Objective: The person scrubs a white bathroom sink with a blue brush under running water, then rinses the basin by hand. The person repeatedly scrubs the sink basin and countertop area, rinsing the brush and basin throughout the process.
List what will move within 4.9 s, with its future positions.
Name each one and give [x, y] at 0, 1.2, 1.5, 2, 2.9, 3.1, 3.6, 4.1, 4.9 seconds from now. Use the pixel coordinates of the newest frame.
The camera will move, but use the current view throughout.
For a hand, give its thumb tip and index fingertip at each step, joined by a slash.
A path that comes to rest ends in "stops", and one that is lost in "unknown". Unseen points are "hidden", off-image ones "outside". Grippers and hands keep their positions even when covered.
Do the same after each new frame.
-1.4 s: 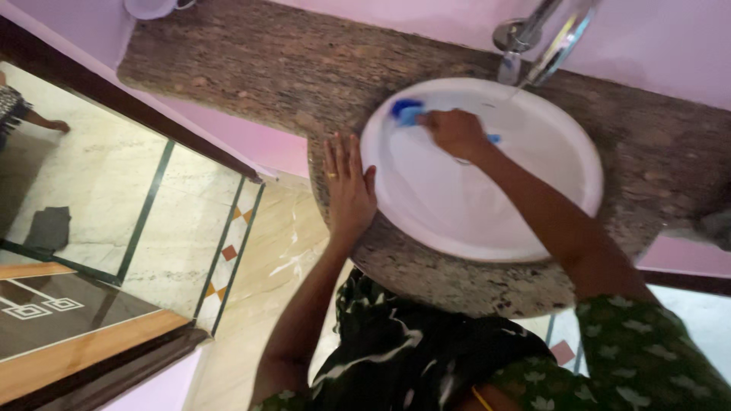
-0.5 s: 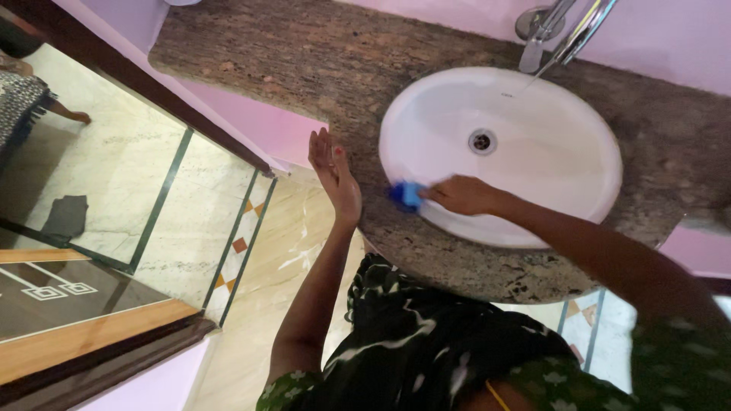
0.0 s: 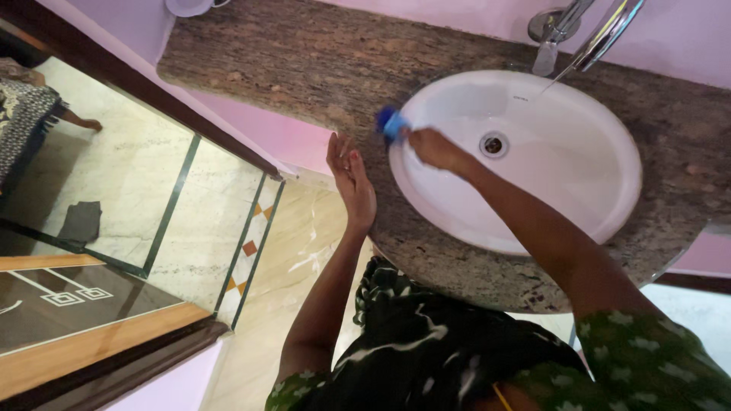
blue scrub brush: [413, 138] [650, 284] [512, 273] [691, 299] [482, 248] [468, 233] [528, 247] [585, 220] [615, 215]
left hand: [353, 155]/[332, 135] [392, 159]/[368, 138] [417, 167]/[400, 144] [441, 178]/[419, 149] [436, 178]/[415, 149] [433, 179]/[414, 149] [435, 177]/[417, 149] [423, 173]/[415, 150] [427, 176]/[421, 154]
right hand: [405, 135]/[422, 156] [598, 262]/[602, 262] [486, 246]/[498, 263] [652, 279]/[662, 280] [484, 221]/[486, 212] [475, 211]/[477, 203] [510, 221]/[511, 215] [554, 197]/[563, 198] [594, 209]/[600, 205]

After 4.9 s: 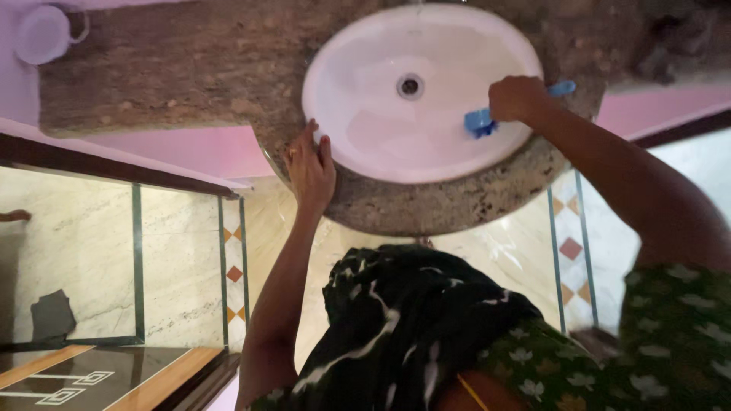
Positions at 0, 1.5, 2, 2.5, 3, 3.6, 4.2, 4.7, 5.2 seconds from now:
blue scrub brush: [503, 111] [591, 48] [593, 82] stops
left hand: [325, 140]/[312, 121] [332, 135]/[319, 118] [339, 133]/[331, 122] [398, 223]/[398, 192] [423, 193]/[424, 162] [425, 181]/[420, 149] [369, 214]/[361, 177] [369, 210]/[362, 176] [382, 166]/[357, 129]
right hand: [497, 114]/[503, 109] [580, 60]/[586, 29] [484, 117]/[506, 83] [423, 223]/[415, 196] [433, 191]/[429, 160] [425, 180]/[425, 152] [369, 213]/[366, 177] [408, 214]/[403, 182] [452, 171]/[456, 141]

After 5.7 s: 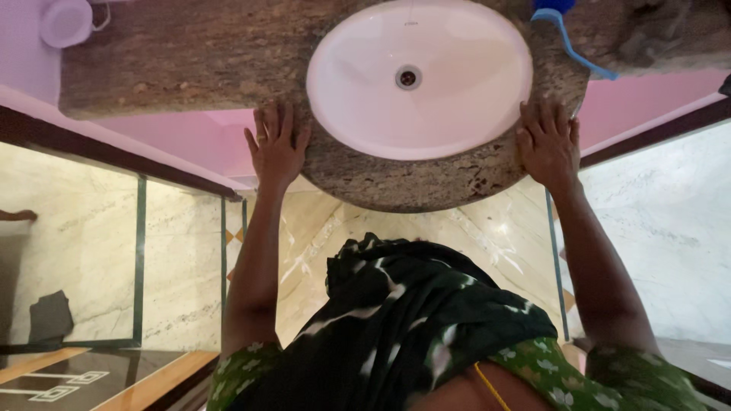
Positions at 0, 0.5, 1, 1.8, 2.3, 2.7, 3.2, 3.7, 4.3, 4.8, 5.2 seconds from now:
left hand: [308, 131]/[289, 105] [402, 191]/[404, 161] [401, 161]/[381, 126] [449, 207]/[431, 157] [399, 136]/[368, 100] [343, 155]/[312, 122] [401, 186]/[397, 153] [394, 153]/[397, 122] [385, 140]/[376, 110] [354, 129]/[338, 106] [424, 174]/[423, 144]
right hand: [516, 132]/[521, 111] [421, 201]/[415, 176] [429, 170]/[444, 138] [460, 183]/[466, 151] [422, 151]/[432, 119] [492, 159]/[500, 133] [437, 190]/[434, 159] [436, 157]/[440, 129] [465, 144]/[472, 116] [501, 141]/[511, 116] [444, 183]/[442, 155]

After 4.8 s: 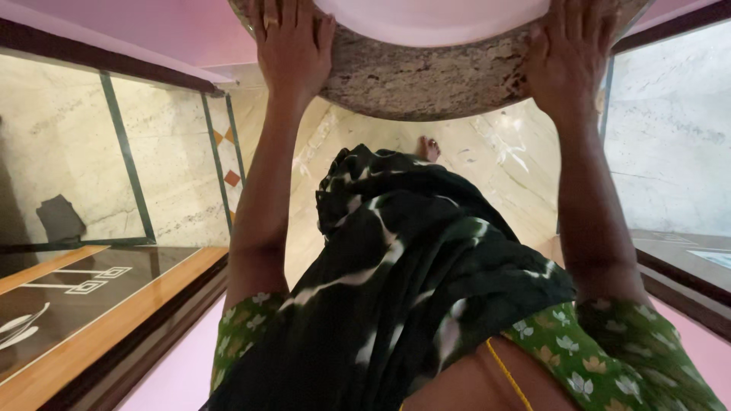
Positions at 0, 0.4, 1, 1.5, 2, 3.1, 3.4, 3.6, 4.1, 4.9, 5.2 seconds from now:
left hand: [337, 20]/outside [428, 83]/[429, 41] [435, 52]/[436, 8] outside [354, 46]/[342, 8] [290, 14]/outside [284, 14]/outside [296, 16]/outside [376, 79]/[373, 39] [393, 88]/[392, 45] [334, 7]/outside
right hand: [532, 35]/outside [452, 94]/[452, 56] [457, 59]/[465, 19] [516, 15]/outside [488, 40]/[478, 14] [357, 100]/[373, 20] [363, 103]/[365, 28] [457, 62]/outside [413, 74]/[410, 32] [462, 79]/[450, 47] [503, 17]/outside

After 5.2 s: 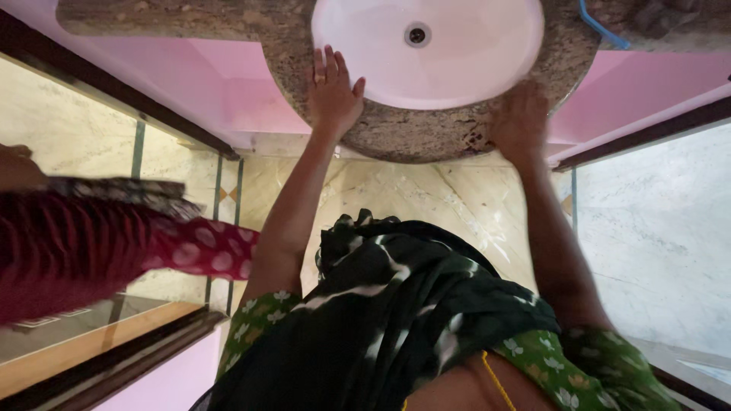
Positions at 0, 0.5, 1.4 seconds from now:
left hand: [367, 82]/[340, 52] [336, 84]/[306, 59] [334, 83]/[310, 54]
right hand: [496, 106]/[517, 78] [437, 141]/[448, 107] [457, 124]/[473, 93]

